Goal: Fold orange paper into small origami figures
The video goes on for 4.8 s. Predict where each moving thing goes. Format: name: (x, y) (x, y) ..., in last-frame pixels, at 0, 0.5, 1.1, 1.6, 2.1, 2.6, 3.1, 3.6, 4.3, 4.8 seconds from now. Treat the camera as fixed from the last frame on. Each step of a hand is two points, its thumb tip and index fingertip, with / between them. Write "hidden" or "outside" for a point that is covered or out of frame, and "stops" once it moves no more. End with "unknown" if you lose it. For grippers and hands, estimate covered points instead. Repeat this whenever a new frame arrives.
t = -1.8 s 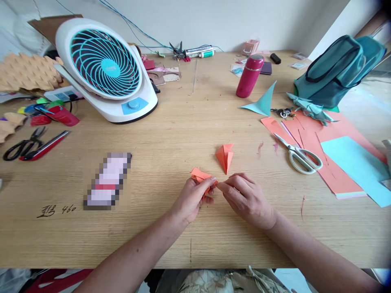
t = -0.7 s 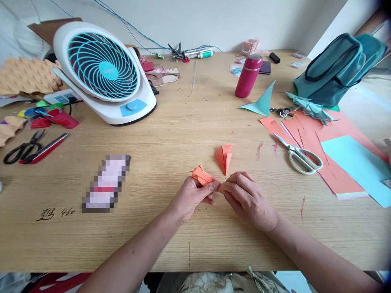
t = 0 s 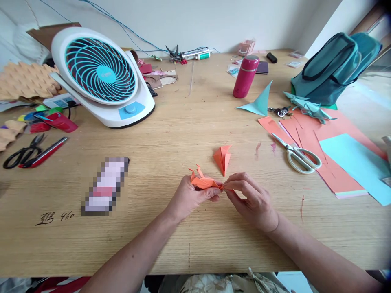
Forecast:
orange origami figure with thin legs: (205, 182) (203, 182) (202, 180) (203, 179) (203, 180) (203, 181) (201, 180) (200, 177) stops
left hand: (223, 189)/(223, 186) (223, 188)/(223, 188) (220, 186)/(221, 181) (219, 186)/(220, 183) (220, 185)/(220, 184) (221, 188)/(220, 187) (219, 184)/(217, 186) (219, 181)/(215, 185) (218, 181)/(215, 182) (217, 179)/(213, 181)
right hand: (229, 189)/(223, 191) (231, 192)/(226, 194) (228, 193)/(222, 193) (227, 190)/(220, 191) (225, 190)/(218, 189) (226, 190)/(218, 191) (226, 190)/(216, 189) (223, 192)/(217, 193) (226, 192)/(213, 184) (224, 191)/(210, 185)

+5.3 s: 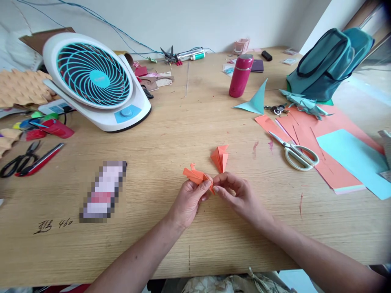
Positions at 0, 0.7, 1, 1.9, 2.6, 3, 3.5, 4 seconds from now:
right hand: (213, 187)/(212, 189) (210, 190)/(211, 193) (206, 195)/(210, 197) (210, 191)/(214, 199) (212, 185)/(217, 195) (211, 186)/(216, 192) (210, 187)/(214, 190) (216, 189)/(215, 192)

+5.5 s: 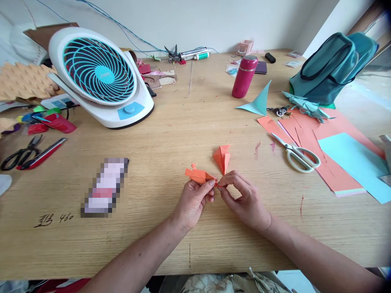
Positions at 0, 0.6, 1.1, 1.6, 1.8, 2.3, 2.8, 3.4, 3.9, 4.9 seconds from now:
orange origami figure with thin legs: (201, 177) (201, 178) (202, 178) (201, 177) (200, 176) (201, 177) (202, 176) (202, 175) (206, 177) (224, 176)
left hand: (217, 181)/(216, 183) (220, 182)/(217, 185) (221, 182)/(217, 187) (221, 183)/(217, 190) (218, 182)/(215, 190) (220, 182)/(215, 191) (219, 183)/(212, 193) (218, 181)/(217, 183) (221, 185)/(215, 189) (214, 186)/(216, 188)
right hand: (223, 188)/(219, 190) (224, 186)/(222, 189) (225, 187)/(221, 189) (223, 187)/(223, 189) (222, 186)/(221, 189) (220, 186)/(220, 189) (220, 183)/(222, 190) (218, 183)/(219, 189) (224, 172)/(223, 180) (222, 175)/(228, 177)

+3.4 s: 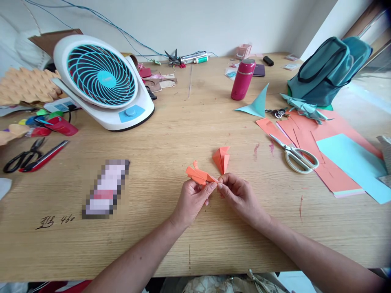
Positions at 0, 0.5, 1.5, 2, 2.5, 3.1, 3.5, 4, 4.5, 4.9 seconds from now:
orange origami figure with thin legs: (201, 177) (205, 178) (223, 177) (217, 174) (217, 173) (212, 176) (211, 175) (208, 175) stops
left hand: (218, 182)/(216, 184) (220, 186)/(215, 190) (213, 187)/(216, 189) (214, 185)/(215, 185) (214, 181)/(215, 187) (211, 177)/(210, 186) (214, 179)/(214, 185) (214, 181)/(212, 189) (215, 181)/(216, 187) (209, 174)/(209, 184)
right hand: (217, 184)/(218, 190) (223, 173)/(222, 181) (221, 176)/(227, 178) (217, 185)/(221, 179) (215, 187)/(217, 180) (210, 194)/(213, 187) (213, 193)/(216, 195) (212, 194)/(218, 190) (215, 187)/(219, 188) (216, 187)/(219, 189)

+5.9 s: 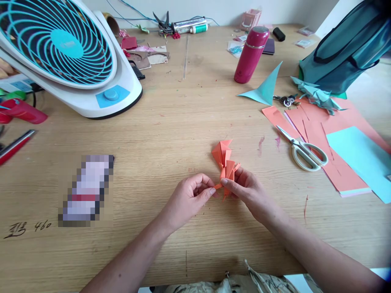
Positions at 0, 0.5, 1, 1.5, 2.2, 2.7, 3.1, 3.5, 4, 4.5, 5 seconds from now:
left hand: (217, 189)/(213, 192) (218, 190)/(214, 195) (222, 190)/(215, 194) (221, 190)/(216, 194) (218, 189)/(215, 192) (215, 188)/(212, 185) (216, 188)/(215, 192) (217, 187)/(213, 185) (213, 187)/(209, 185) (211, 186)/(213, 182) (214, 186)/(214, 186)
right hand: (218, 181)/(227, 181) (218, 180)/(226, 181) (220, 180)/(225, 180) (219, 185)/(220, 177) (219, 182)/(225, 188) (219, 181)/(225, 186) (220, 179)/(224, 185) (220, 186)/(218, 184) (218, 190)/(217, 188) (216, 188)/(215, 187) (217, 187)/(217, 187)

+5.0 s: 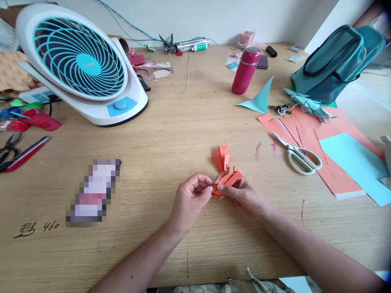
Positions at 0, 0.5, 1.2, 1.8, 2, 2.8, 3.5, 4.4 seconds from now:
left hand: (214, 187)/(214, 187) (214, 188)/(214, 190) (217, 190)/(216, 189) (213, 188)/(211, 188) (213, 189)/(212, 187) (213, 188)/(213, 191) (213, 193)/(221, 192) (214, 190)/(215, 194)

